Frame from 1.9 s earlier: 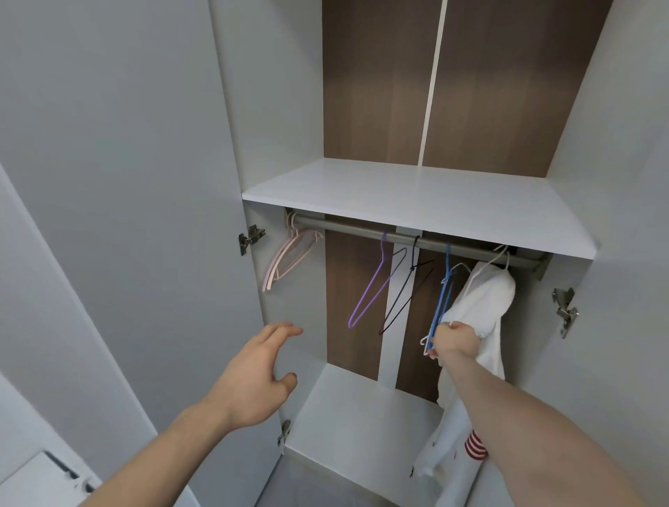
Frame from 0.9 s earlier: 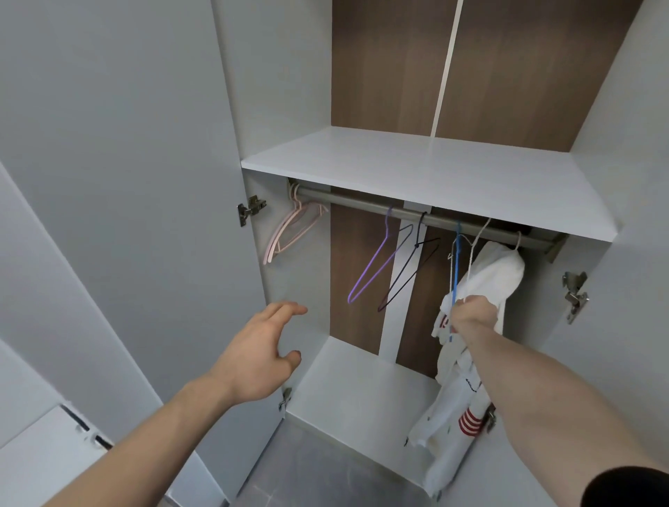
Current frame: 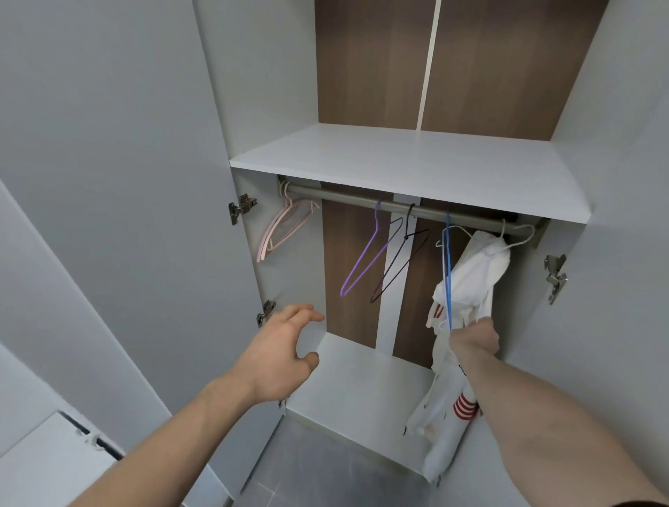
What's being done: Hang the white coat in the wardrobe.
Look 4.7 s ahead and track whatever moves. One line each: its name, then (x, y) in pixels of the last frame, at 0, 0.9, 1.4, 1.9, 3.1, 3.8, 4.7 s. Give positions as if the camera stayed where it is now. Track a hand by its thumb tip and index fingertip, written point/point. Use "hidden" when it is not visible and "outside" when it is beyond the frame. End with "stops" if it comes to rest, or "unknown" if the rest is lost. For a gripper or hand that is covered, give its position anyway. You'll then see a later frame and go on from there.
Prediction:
white wire hanger: (473, 280) (447, 300) (439, 291) (440, 290) (436, 290) (447, 310) (427, 329)
blue hanger: (447, 274) (447, 274) (437, 260) (442, 259) (440, 254) (432, 252) (432, 243)
left hand: (312, 351)/(322, 315) (415, 308)/(402, 290) (453, 284)/(450, 294) (449, 285)/(449, 293) (460, 292)/(460, 288) (415, 275)/(422, 269) (404, 262)/(417, 258)
right hand: (451, 334)/(468, 329) (460, 343)/(448, 361) (457, 323)/(447, 340) (452, 322)/(438, 335) (454, 319)/(440, 335) (453, 334)/(438, 348) (423, 341)/(429, 350)

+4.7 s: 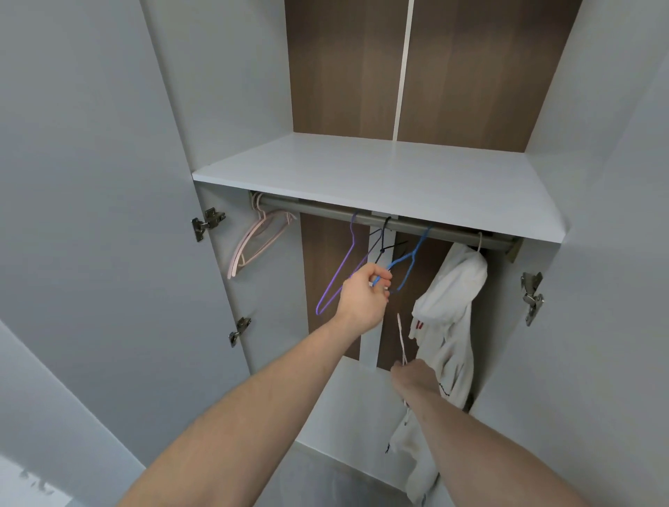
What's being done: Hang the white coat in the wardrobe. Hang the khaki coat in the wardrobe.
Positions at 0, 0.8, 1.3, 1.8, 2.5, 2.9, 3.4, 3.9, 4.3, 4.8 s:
white wire hanger: (403, 350) outside hidden hidden hidden hidden hidden hidden hidden hidden
blue hanger: (402, 266) (402, 305) hidden hidden hidden hidden hidden hidden hidden hidden
left hand: (376, 282)/(389, 278) outside unknown
right hand: (399, 364)/(406, 373) outside outside unknown

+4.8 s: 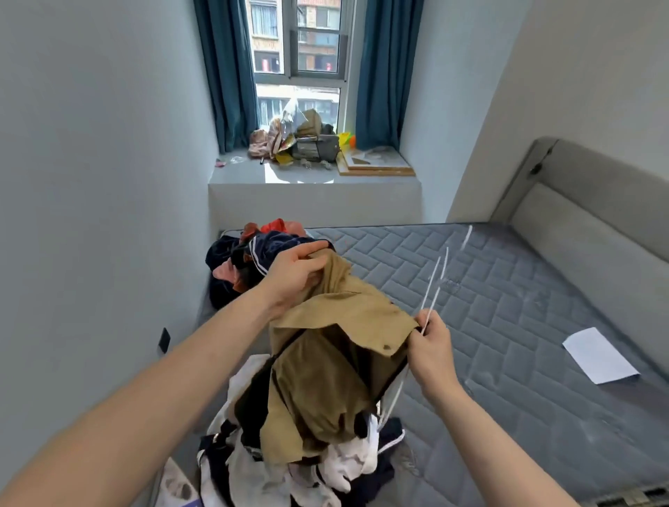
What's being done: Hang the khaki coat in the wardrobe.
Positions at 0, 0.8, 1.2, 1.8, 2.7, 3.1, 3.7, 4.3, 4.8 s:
white wire hanger: (426, 314) (469, 331) (414, 303) (446, 290) (416, 297) (417, 285) (507, 252) (483, 260) (485, 252)
khaki coat with black lining: (329, 361) (356, 391) (338, 371) (358, 387) (317, 353) (347, 353) (397, 374) (445, 398) (442, 382)
left hand: (326, 263)/(331, 247) (287, 343)/(280, 349) (355, 270)/(333, 271) (328, 353)/(319, 335) (318, 202)/(322, 204) (365, 195)/(363, 201) (357, 309)/(350, 271) (405, 367)/(451, 347) (371, 341)/(378, 345)
right hand: (406, 333)/(418, 332) (448, 338)/(464, 342) (355, 354)/(392, 334) (434, 310)/(441, 301) (386, 315)/(409, 311) (361, 277)/(387, 280) (455, 298)/(477, 288) (484, 317)/(482, 303) (498, 313)/(513, 296)

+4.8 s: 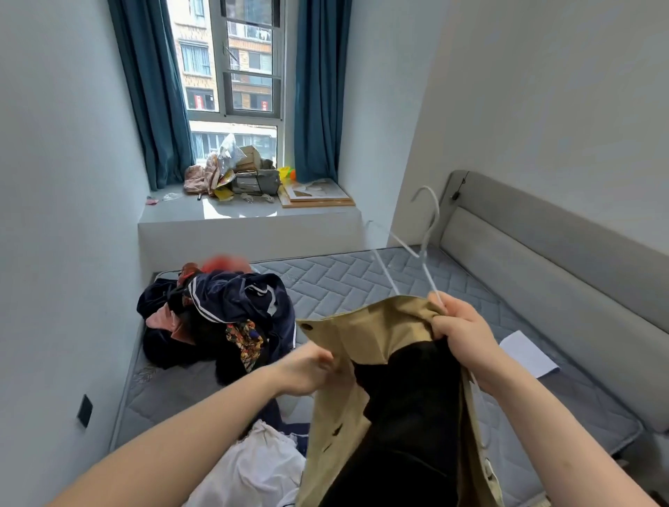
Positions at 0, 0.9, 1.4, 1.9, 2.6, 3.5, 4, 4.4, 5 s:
white wire hanger: (418, 282) (391, 362) (466, 246) (412, 245) (417, 258) (434, 292) (397, 248) (379, 209) (403, 209)
khaki coat with black lining: (397, 408) (291, 369) (316, 392) (337, 397) (346, 398) (306, 385) (353, 400) (389, 383) (383, 381)
left hand: (325, 378)/(333, 381) (325, 206)/(337, 222) (224, 278)/(221, 294) (357, 347)/(335, 332) (360, 407)/(344, 357) (286, 252)/(276, 284) (334, 363)/(340, 350) (349, 332)/(367, 322) (327, 352)/(320, 327)
right hand: (436, 337)/(446, 320) (370, 387)/(393, 384) (419, 259)/(447, 270) (383, 240)/(405, 253) (387, 262)/(404, 263) (413, 279)/(429, 280) (390, 264)/(414, 256) (394, 247)/(423, 241) (403, 252)/(427, 245)

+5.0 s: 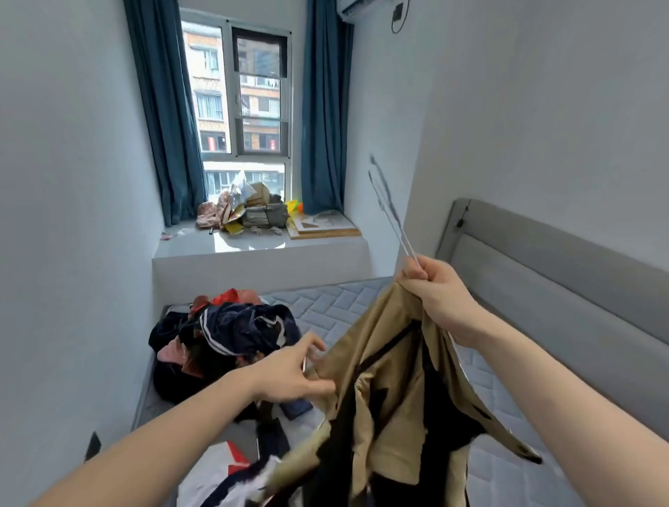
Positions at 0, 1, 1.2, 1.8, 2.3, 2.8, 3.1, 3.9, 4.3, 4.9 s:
white wire hanger: (402, 240) (393, 344) (397, 339) (356, 346) (356, 339) (362, 339) (378, 348) (395, 300) (404, 268) (339, 255)
khaki coat with black lining: (392, 408) (253, 421) (254, 416) (254, 388) (269, 379) (301, 368) (319, 364) (300, 359) (292, 334) (365, 287)
left hand: (336, 380)/(328, 355) (266, 279)/(267, 286) (258, 280)/(259, 290) (283, 243)/(285, 249) (293, 224)/(299, 228) (324, 227)/(325, 232) (342, 347)/(334, 342) (323, 241)/(308, 246) (322, 208)/(299, 219) (263, 208)/(251, 220)
right hand: (405, 280)/(426, 273) (421, 330)/(408, 356) (426, 323)/(413, 348) (387, 332)/(389, 366) (384, 328)/(388, 362) (397, 326)/(402, 369) (399, 337)/(404, 381) (368, 425)/(410, 387) (347, 389)/(346, 387) (480, 192)/(467, 190)

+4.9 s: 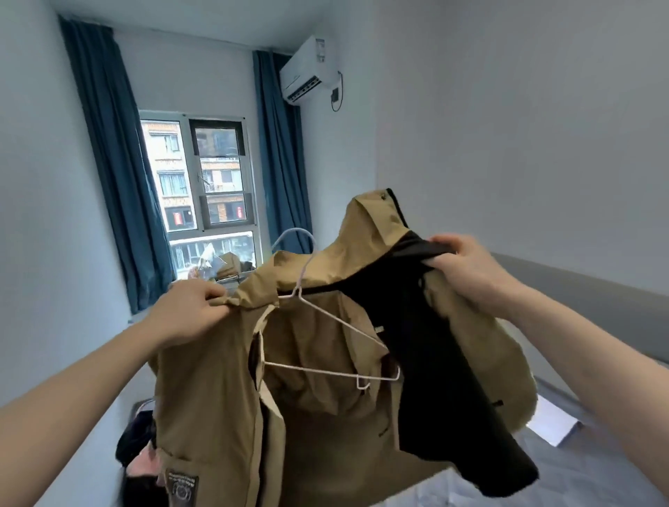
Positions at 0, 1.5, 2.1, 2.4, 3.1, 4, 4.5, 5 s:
white wire hanger: (308, 335) outside hidden hidden hidden hidden hidden hidden
khaki coat with black lining: (334, 366) outside hidden hidden hidden hidden hidden hidden
left hand: (229, 303)/(218, 316) outside unknown
right hand: (417, 264)/(406, 264) outside unknown

